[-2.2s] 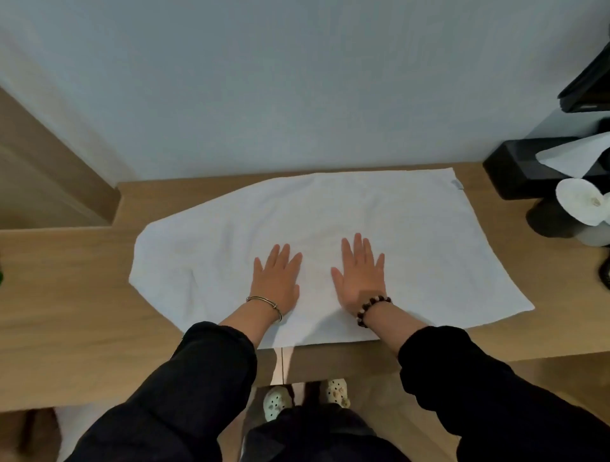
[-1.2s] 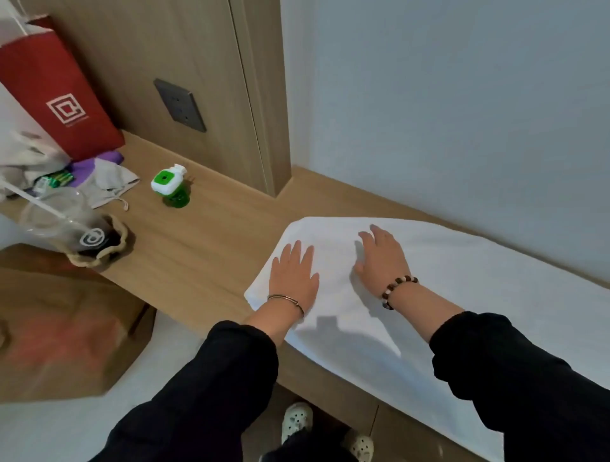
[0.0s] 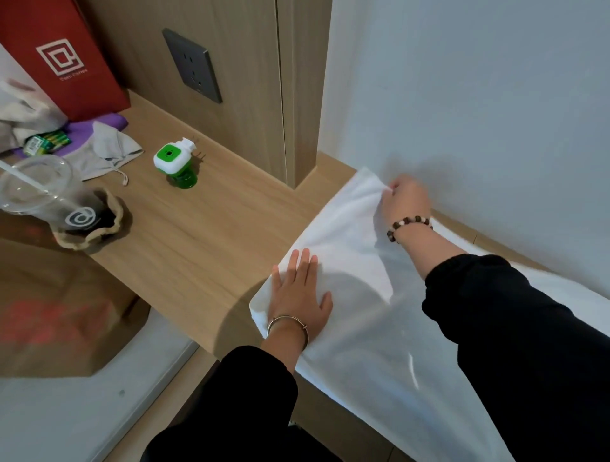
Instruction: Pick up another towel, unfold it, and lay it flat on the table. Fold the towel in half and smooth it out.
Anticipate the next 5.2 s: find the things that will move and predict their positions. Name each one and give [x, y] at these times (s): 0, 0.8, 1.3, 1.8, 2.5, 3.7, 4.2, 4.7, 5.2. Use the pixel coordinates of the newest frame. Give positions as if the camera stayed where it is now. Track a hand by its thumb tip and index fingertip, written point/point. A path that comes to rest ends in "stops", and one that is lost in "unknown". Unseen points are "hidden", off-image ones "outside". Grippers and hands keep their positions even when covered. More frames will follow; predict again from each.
white towel: [467, 348] [487, 353] [487, 353] [487, 353] [487, 353] [487, 353] [506, 359] [512, 362] [564, 388]
left hand: [325, 288]/[311, 252] [269, 327]/[272, 290] [357, 341]/[356, 302] [426, 356]/[424, 323] [469, 358]/[460, 332] [438, 415]/[447, 401] [269, 340]/[277, 326] [297, 326]/[289, 313] outside
right hand: [388, 191]/[390, 192] [358, 262]/[368, 232] [450, 372]/[465, 342] [555, 442]/[582, 423] [495, 352]/[511, 324] [492, 429]/[509, 397] [418, 407]/[432, 370] [454, 428]/[448, 401] outside

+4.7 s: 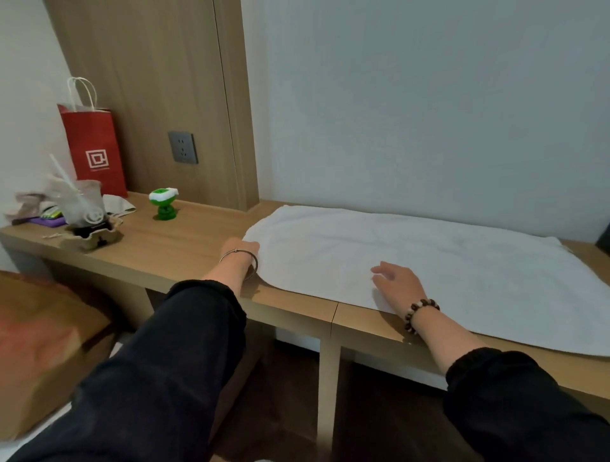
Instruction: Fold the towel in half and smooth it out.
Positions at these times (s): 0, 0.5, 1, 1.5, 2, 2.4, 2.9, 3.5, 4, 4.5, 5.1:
white towel: [415, 262] [458, 273] [397, 310] [408, 313] [407, 309] [416, 315] [412, 310] [408, 291] [426, 286] [423, 282] [377, 275]
left hand: [253, 247]/[247, 251] [447, 316]/[447, 296] [349, 268]/[346, 266] [373, 280]/[380, 264] [371, 280]/[378, 262] [369, 277]/[371, 263] [373, 291]/[371, 265] [358, 235]/[375, 225] [347, 229]/[376, 215] [361, 305]/[365, 283] [418, 292]/[415, 274]
right hand: [375, 275]/[370, 269] [510, 294]/[505, 293] [410, 273]/[396, 279] [437, 273]/[447, 282] [427, 280]/[434, 267] [490, 301]/[499, 301] [493, 311]/[452, 275] [472, 254]/[457, 239] [538, 239]/[517, 233] [513, 341]/[487, 312] [488, 269]/[477, 265]

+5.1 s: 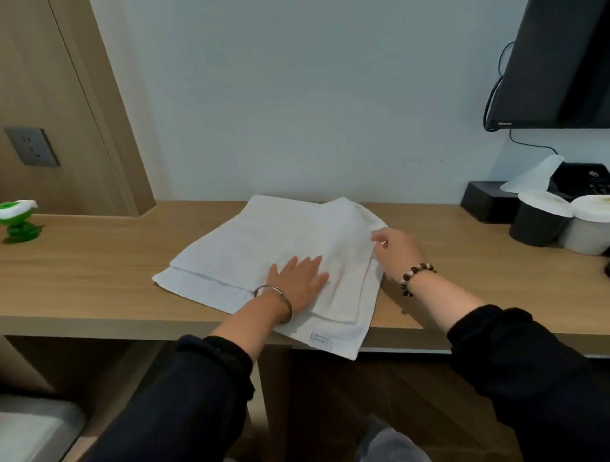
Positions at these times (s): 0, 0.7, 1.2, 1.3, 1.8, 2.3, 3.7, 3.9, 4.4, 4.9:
white towel: [291, 262] [299, 263] [299, 262] [298, 262] [291, 257] [285, 248] [297, 245] stops
left hand: [322, 273]/[320, 255] [330, 283]/[328, 263] [330, 285]/[328, 263] [331, 285]/[329, 263] [327, 273]/[322, 254] [324, 270]/[321, 243] [245, 288]/[253, 273] [245, 289]/[252, 274] [222, 293]/[225, 297] [288, 291]/[295, 287]
right hand: [379, 240]/[371, 238] [410, 223]/[408, 234] [418, 221]/[412, 229] [419, 222]/[414, 236] [386, 228]/[385, 220] [370, 260]/[360, 245] [362, 264]/[346, 254] [342, 274]/[323, 266] [346, 280]/[324, 270] [344, 281]/[326, 278]

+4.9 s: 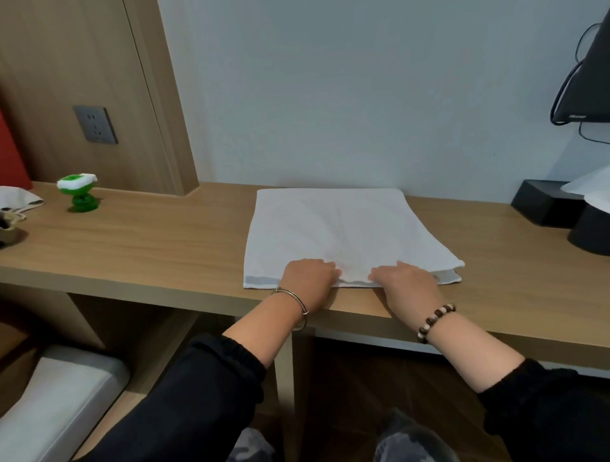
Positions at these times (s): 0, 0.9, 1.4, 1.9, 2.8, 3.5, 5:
left hand: [327, 277]/[334, 274] [361, 275]/[358, 251] [361, 279]/[360, 252] [360, 278]/[359, 253] [340, 272]/[339, 270] [326, 288]/[340, 280] [273, 262]/[255, 281]
right hand: [384, 273]/[366, 268] [422, 257]/[412, 252] [452, 264]/[469, 279] [458, 273]/[471, 275] [450, 260]/[457, 284] [356, 242]/[355, 221] [333, 253]/[346, 237]

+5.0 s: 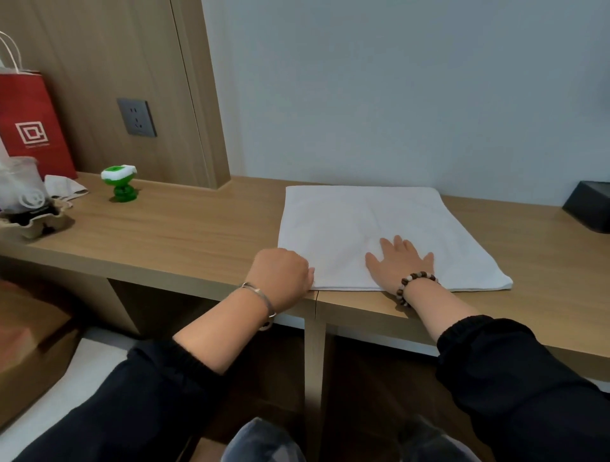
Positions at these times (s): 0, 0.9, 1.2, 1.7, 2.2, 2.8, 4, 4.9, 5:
white towel: [376, 233] [378, 242] [381, 241] [379, 266] [390, 253] [390, 245] [367, 257] [364, 257] [369, 251]
left hand: [310, 258]/[292, 277] [357, 274]/[342, 247] [332, 253]/[324, 229] [360, 266]/[345, 250] [370, 248]/[366, 222] [391, 267]/[384, 245] [377, 256]/[372, 235] [369, 253]/[365, 232] [374, 251]/[365, 230]
right hand: [370, 252]/[382, 236] [415, 244]/[417, 231] [428, 247]/[433, 244] [401, 244]/[420, 260] [418, 262]/[426, 245] [488, 278]/[493, 261] [454, 229]/[461, 216] [430, 227]/[428, 211] [418, 251]/[411, 236]

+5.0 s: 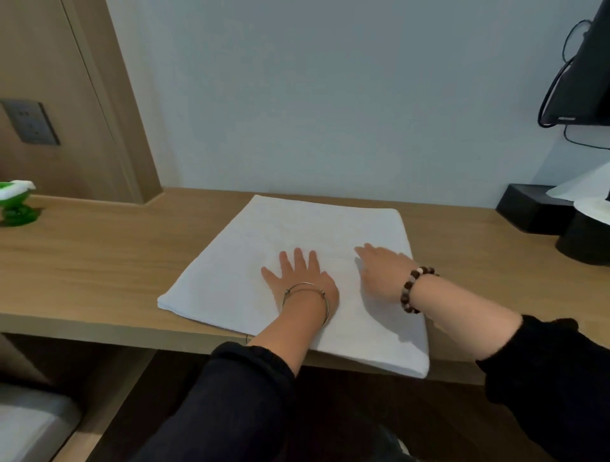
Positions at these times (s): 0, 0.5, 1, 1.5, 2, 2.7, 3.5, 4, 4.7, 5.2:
white towel: [315, 267] [321, 263] [326, 265] [326, 265] [326, 265] [320, 263] [334, 234] [332, 265] stops
left hand: [317, 269]/[308, 245] [242, 273]/[233, 251] [308, 261]/[311, 237] [271, 261]/[263, 240] [303, 228]/[302, 212] [251, 209]/[236, 210] [227, 198]/[228, 194] [225, 287]/[226, 281] [240, 285]/[233, 279] [302, 283]/[300, 286]
right hand: [362, 266]/[356, 248] [375, 273]/[366, 253] [333, 250]/[329, 229] [390, 245]/[395, 234] [341, 222]/[344, 210] [385, 205]/[388, 209] [441, 184]/[444, 184] [437, 284]/[434, 285] [440, 289]/[426, 286] [391, 287]/[377, 283]

